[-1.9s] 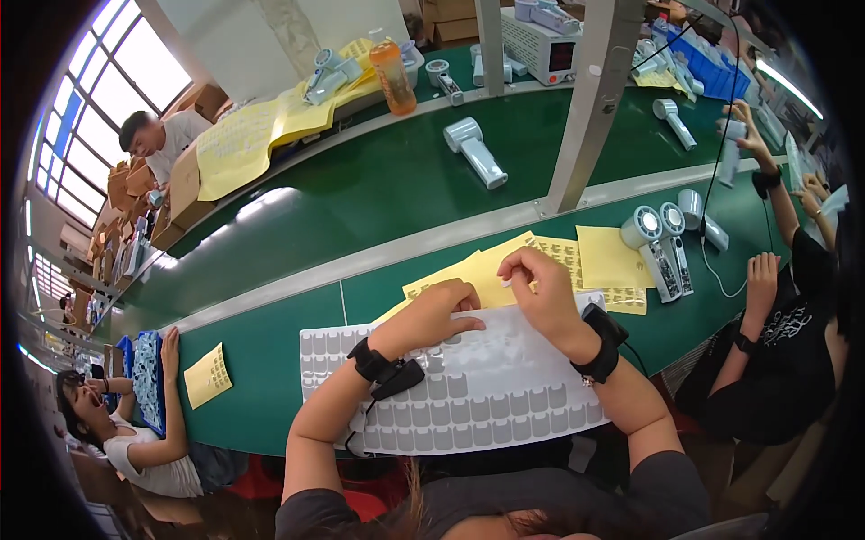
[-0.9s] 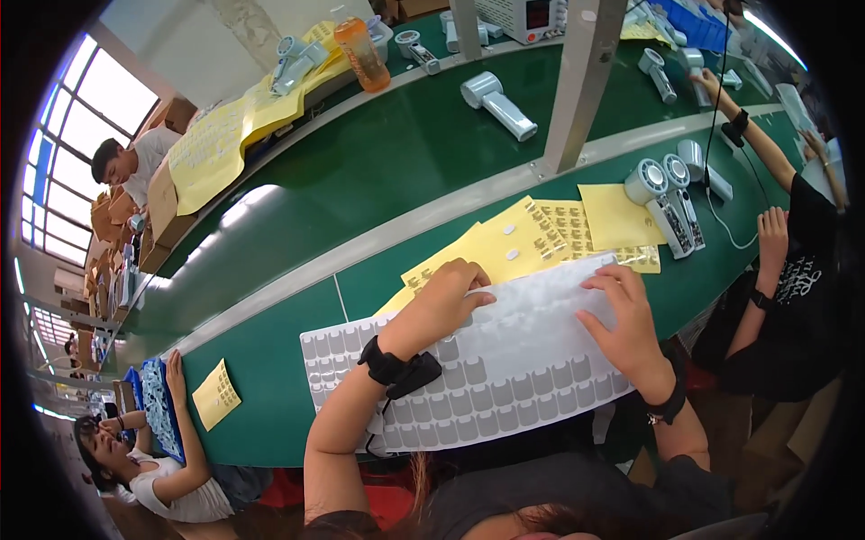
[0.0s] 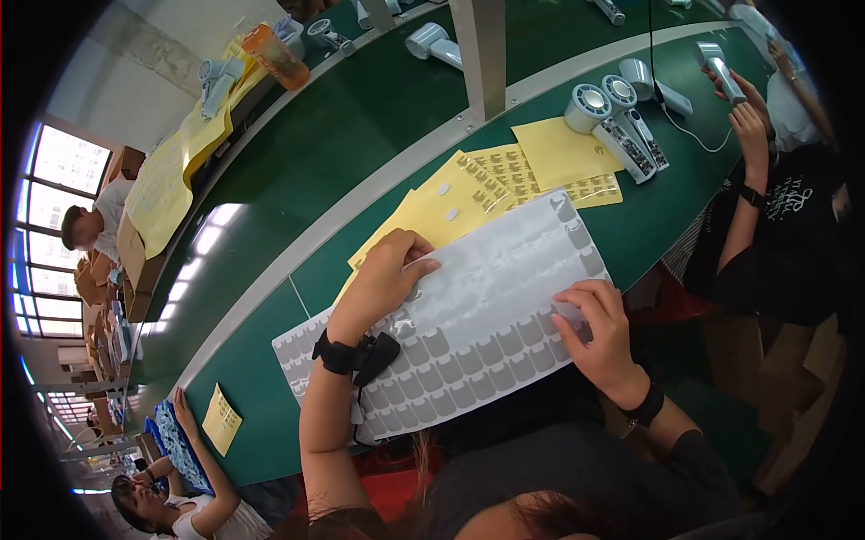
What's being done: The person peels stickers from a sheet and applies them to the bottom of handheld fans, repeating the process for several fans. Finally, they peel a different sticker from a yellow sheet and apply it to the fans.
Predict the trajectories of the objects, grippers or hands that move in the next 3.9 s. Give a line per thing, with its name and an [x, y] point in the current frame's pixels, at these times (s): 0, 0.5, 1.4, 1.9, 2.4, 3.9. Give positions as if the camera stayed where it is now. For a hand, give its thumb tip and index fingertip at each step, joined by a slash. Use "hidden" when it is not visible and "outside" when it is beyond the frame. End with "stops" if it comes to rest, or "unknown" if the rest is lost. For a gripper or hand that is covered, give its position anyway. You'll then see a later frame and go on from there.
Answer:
white sheet of grey stickers: [453, 324] [450, 321] [449, 327] [448, 318] [435, 323] [422, 333]
yellow label sheet: [426, 213] [426, 213] [429, 216] [430, 211] [423, 213] [405, 217]
grey sticker: [574, 331] [569, 323] [567, 291] [558, 278] [553, 270] [360, 195]
left hand: [435, 264]/[426, 252] [435, 264]/[426, 254] [402, 257]/[410, 230] [385, 256]/[413, 220] [357, 245]/[360, 225] [366, 268]/[361, 264]
right hand: [561, 321]/[558, 306] [561, 319]/[565, 311] [562, 363]/[565, 315] [557, 347]/[561, 295] [570, 319]/[564, 266] [402, 208]/[381, 187]

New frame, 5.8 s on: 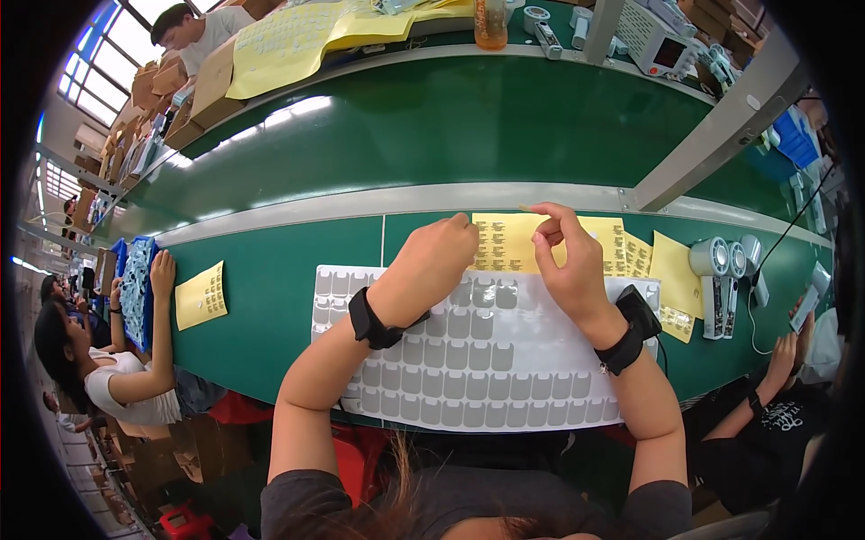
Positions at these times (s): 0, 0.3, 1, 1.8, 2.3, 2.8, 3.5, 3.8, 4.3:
grey sticker: hidden hidden [528, 208] [597, 214] [607, 218] [681, 173] [703, 173] [614, 207] [603, 206]
small white oval piece: hidden hidden hidden hidden hidden [651, 187] [672, 189] hidden hidden
left hand: [456, 252]/[459, 250] [452, 249]/[458, 247] [455, 251]/[458, 250] [471, 245]/[464, 242] [479, 242]/[468, 240] [478, 242]/[469, 240] [465, 249]/[470, 246] [473, 241]/[468, 239] [459, 252]/[472, 245]

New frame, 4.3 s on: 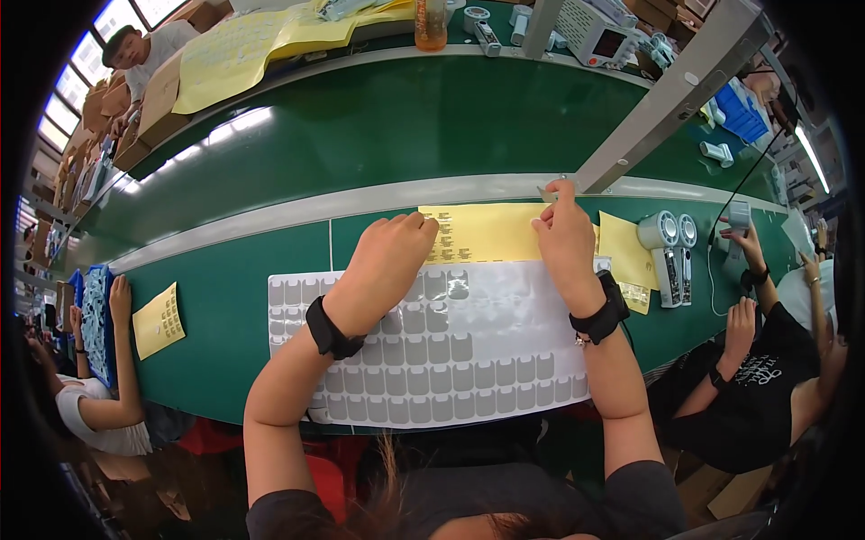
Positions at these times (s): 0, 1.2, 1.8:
grey sticker: [546, 193] [471, 214] [669, 159]
left hand: [407, 250]/[420, 241] [421, 260]/[450, 253] [424, 261]/[452, 252]
right hand: [541, 220]/[551, 191] [472, 239]/[480, 207] [622, 165]/[670, 166]

